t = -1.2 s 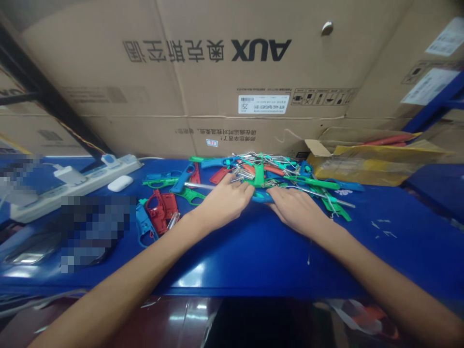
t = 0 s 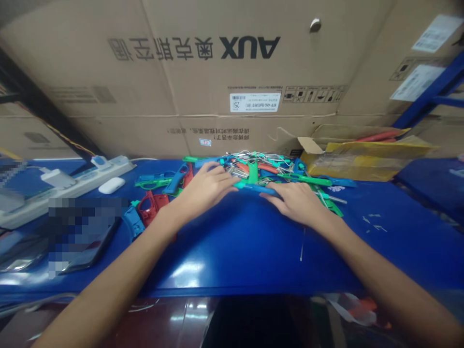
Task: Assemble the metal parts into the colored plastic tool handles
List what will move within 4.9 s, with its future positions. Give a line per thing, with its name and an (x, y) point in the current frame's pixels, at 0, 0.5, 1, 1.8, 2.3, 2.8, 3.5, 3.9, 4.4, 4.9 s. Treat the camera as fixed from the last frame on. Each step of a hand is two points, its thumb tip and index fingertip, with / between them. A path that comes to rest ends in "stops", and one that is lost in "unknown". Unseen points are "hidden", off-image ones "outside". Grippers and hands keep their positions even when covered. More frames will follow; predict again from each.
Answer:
blue utility lighter with metal nozzle: (250, 188) (254, 193) (259, 195) (254, 177) (243, 183) (247, 181) (228, 205) (217, 217) (215, 214) (215, 213)
tiny metal screw: hidden hidden hidden hidden hidden (369, 232) (331, 231) (241, 251) (227, 268) (224, 273)
left hand: (239, 189)/(242, 181) (248, 194)/(251, 189) (252, 193)/(258, 192) (253, 184)/(254, 185) (247, 177)/(258, 185) (249, 177)/(259, 186) (230, 202)/(238, 197) (214, 221)/(228, 228) (210, 220)/(225, 235) (210, 223)/(228, 235)
right hand: (265, 195)/(265, 190) (258, 201)/(258, 196) (260, 202)/(258, 199) (262, 178)/(255, 197) (382, 224)/(373, 218) (382, 239)/(368, 231) (335, 235)/(332, 233) (246, 252)/(243, 255) (232, 266)/(229, 275) (230, 268)/(227, 278)

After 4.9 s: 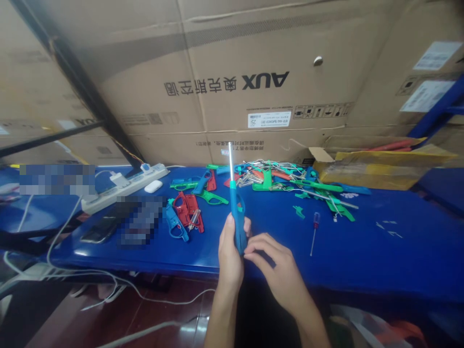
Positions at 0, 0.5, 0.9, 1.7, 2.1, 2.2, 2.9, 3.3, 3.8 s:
blue utility lighter with metal nozzle: (236, 207) (230, 208) (225, 209) (221, 209) (224, 207) (228, 204) (229, 208) (234, 211) (259, 213)
tiny metal screw: (244, 254) (242, 247) (240, 244) hidden hidden hidden hidden hidden hidden
left hand: (233, 214)/(246, 226) (226, 214)/(240, 228) (221, 213)/(235, 223) (217, 216)/(238, 219) (233, 217)/(246, 210) (242, 217)/(252, 208) (242, 222)/(250, 219) (244, 221)/(247, 225) (270, 221)/(279, 239)
right hand: (248, 250)/(246, 258) (246, 247)/(242, 252) (247, 246)/(237, 247) (243, 251)/(237, 239) (248, 246)/(246, 232) (251, 243)/(249, 231) (261, 250)/(259, 223) (312, 213)/(322, 205) (326, 213)/(343, 199)

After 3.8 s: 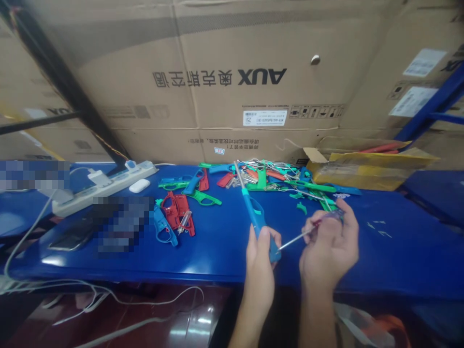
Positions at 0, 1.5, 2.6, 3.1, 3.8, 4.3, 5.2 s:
blue utility lighter with metal nozzle: (254, 215) (257, 213) (252, 211) (253, 212) (252, 211) (250, 208) (245, 209)
screwdriver with red and purple handle: (310, 230) (312, 233) (305, 242) (299, 242) (296, 242) (297, 248) (293, 240)
left hand: (266, 223)/(276, 242) (266, 221)/(273, 242) (257, 216)/(264, 237) (261, 220)/(263, 237) (259, 220)/(260, 235) (261, 220)/(261, 235) (254, 217)/(256, 232)
right hand: (324, 215)/(340, 200) (307, 222)/(345, 208) (318, 239)/(334, 218) (322, 244)/(320, 224) (315, 245)/(316, 219) (305, 246)/(317, 231) (315, 239)/(315, 217)

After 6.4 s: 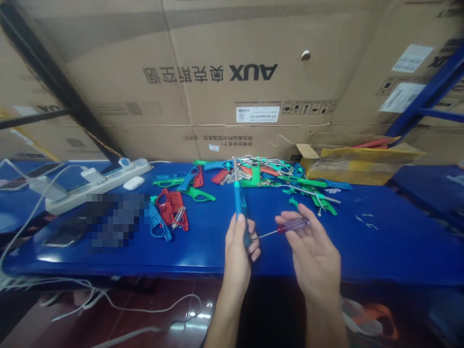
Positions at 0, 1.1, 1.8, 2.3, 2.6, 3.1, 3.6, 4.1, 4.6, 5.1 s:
blue utility lighter with metal nozzle: (240, 202) (238, 202) (237, 203) (238, 203) (235, 204) (235, 198) (244, 192) (248, 198) (284, 201) (286, 204)
screwdriver with red and purple handle: (283, 229) (281, 232) (281, 229) (280, 231) (280, 225) (283, 226) (278, 222) (274, 219) stops
left hand: (244, 210)/(249, 225) (245, 211)/(243, 210) (244, 210)/(242, 215) (242, 210)/(240, 217) (240, 210)/(240, 213) (244, 212)/(240, 210) (251, 211)/(239, 200) (252, 215)/(239, 198) (229, 218)/(233, 206) (219, 225)/(229, 211)
right hand: (289, 229)/(298, 207) (297, 232)/(292, 217) (290, 229)/(293, 209) (285, 230)/(289, 226) (283, 221)/(287, 215) (278, 215)/(289, 201) (267, 211)/(267, 200) (255, 203)/(251, 204) (291, 211)/(296, 223) (292, 214)/(294, 219)

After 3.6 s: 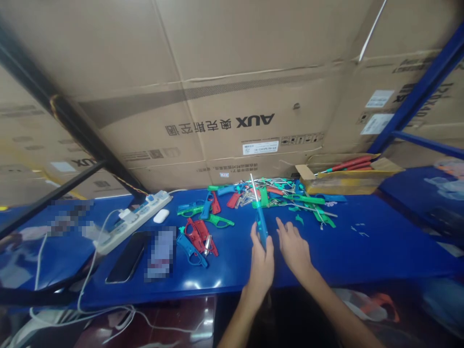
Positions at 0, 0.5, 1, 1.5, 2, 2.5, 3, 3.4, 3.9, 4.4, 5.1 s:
blue utility lighter with metal nozzle: (260, 218) (265, 223) (293, 220) (295, 222) (292, 224) (297, 224) (297, 223) (299, 223) (300, 224) (304, 215) hidden
left hand: (270, 236)/(256, 224) (271, 239)/(256, 223) (253, 243)/(253, 231) (244, 248)/(251, 236) (245, 250)/(250, 235) (246, 246)/(251, 235) (250, 242)/(253, 235) stops
right hand: (280, 230)/(278, 219) (272, 230)/(267, 228) (300, 229)/(305, 238) (301, 231)/(304, 234) (302, 232)/(303, 234) (299, 230)/(304, 234) (302, 231)/(304, 235) (302, 231)/(306, 237) (302, 230)/(306, 237) (308, 225)/(309, 220) (359, 149)/(358, 153)

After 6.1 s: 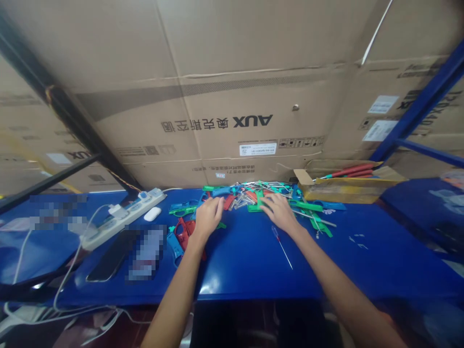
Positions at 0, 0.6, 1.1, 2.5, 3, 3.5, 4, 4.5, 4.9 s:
green plastic handle shell: (256, 208) (256, 214) (258, 206) (251, 236) stops
metal nozzle tube with green collar: hidden hidden hidden hidden (265, 193) (257, 197) (273, 194) (273, 199) (279, 196)
small clear gas cartridge: hidden hidden (203, 198) (256, 216) stops
left hand: (220, 199)/(223, 205) (191, 193)/(199, 199) (199, 194)/(206, 203) (220, 200)/(222, 206) (236, 206)/(233, 191) (243, 203)/(245, 198) (255, 208)/(259, 209) (265, 226)/(263, 226) (257, 219)/(256, 215)
right hand: (260, 207)/(259, 201) (255, 216)/(250, 210) (262, 213)/(267, 213) (277, 198)/(276, 195) (270, 195)/(265, 192) (269, 198)/(263, 190) (265, 197)/(260, 202) (265, 200)/(264, 210) (270, 196)/(269, 200)

